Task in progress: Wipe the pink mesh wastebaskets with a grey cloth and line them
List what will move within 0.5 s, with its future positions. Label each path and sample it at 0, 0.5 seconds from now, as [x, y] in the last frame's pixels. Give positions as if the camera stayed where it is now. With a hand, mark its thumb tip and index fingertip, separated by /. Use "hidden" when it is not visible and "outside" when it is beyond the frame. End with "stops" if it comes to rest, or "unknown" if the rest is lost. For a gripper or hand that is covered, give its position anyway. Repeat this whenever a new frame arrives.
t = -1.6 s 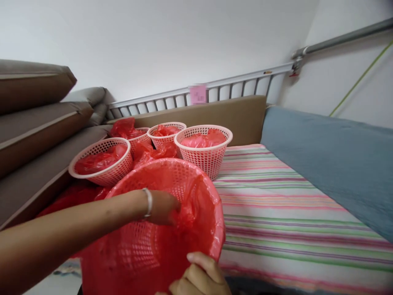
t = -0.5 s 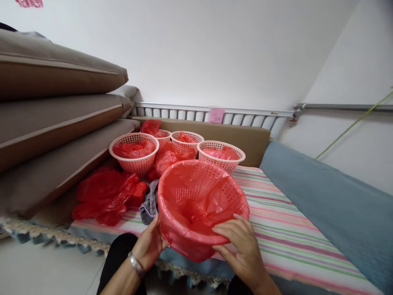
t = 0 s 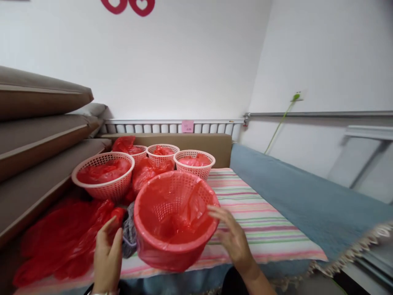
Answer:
pink mesh wastebasket with red liner: [176, 220] [172, 212]
red plastic liner bag: [177, 215] [173, 204]
left hand: [130, 228]/[125, 218] [179, 234]/[178, 238]
right hand: [215, 227]/[211, 209] [206, 231]/[202, 224]

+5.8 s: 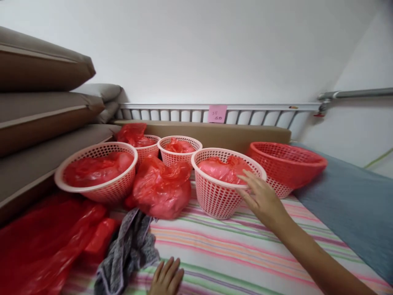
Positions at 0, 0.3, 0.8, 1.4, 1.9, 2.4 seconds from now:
pink mesh wastebasket: [225, 184] [224, 184] [221, 189] outside outside outside
full red plastic bag: [225, 171] [225, 174] [223, 177] outside outside outside
right hand: [238, 189]/[237, 177] [230, 194]/[231, 189] [231, 201]/[231, 203] unknown

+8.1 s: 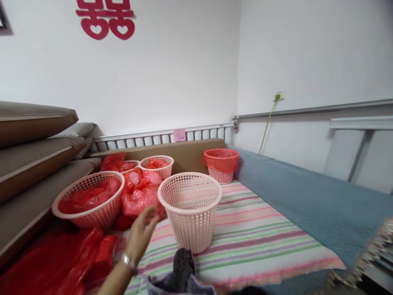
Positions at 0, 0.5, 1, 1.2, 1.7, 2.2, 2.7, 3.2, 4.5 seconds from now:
pink mesh wastebasket: [191, 211] [190, 215] [151, 289] [153, 281] [149, 266] [183, 259] [195, 243] [191, 241] [187, 241]
grey cloth: hidden hidden [263, 281] outside [154, 273] [179, 261] [197, 253] outside outside
left hand: [159, 218]/[158, 211] [159, 215]/[158, 205] outside/[104, 272] outside/[123, 276] outside/[122, 293] outside/[152, 283] [161, 256]/[164, 247] [160, 256]/[162, 255] [155, 262]/[154, 273]

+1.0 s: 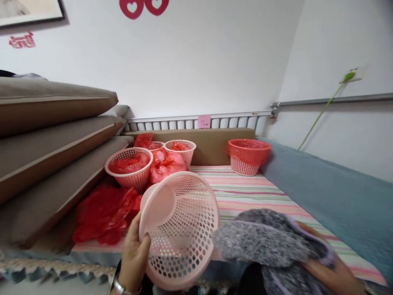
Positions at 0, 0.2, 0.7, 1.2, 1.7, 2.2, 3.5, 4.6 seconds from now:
pink mesh wastebasket: [179, 228] [179, 226] [172, 220] [199, 223] [211, 215] [207, 213] [204, 212] hidden
grey cloth: [276, 247] [223, 243] [176, 225] [195, 224] [211, 223] [187, 250] [185, 246] [182, 242]
left hand: [151, 231]/[146, 210] [160, 238]/[157, 217] [156, 240]/[152, 231] [170, 237]/[173, 232] [181, 216]/[183, 212] [180, 217]/[181, 217] [176, 219]/[175, 226] unknown
right hand: [278, 246]/[273, 218] [240, 233]/[237, 212] [173, 215]/[175, 201] unknown

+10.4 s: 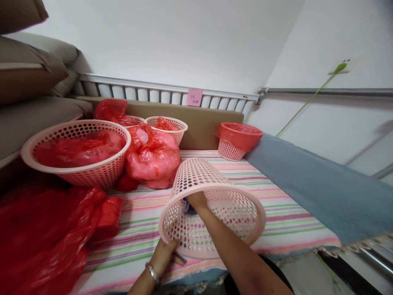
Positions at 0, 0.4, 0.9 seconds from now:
grey cloth: [190, 205] [182, 224] [182, 224]
left hand: [181, 235]/[176, 223] [169, 225]/[170, 216] [174, 228]/[172, 216]
right hand: [188, 195]/[189, 184] [187, 223]/[184, 205] [186, 217]/[184, 201]

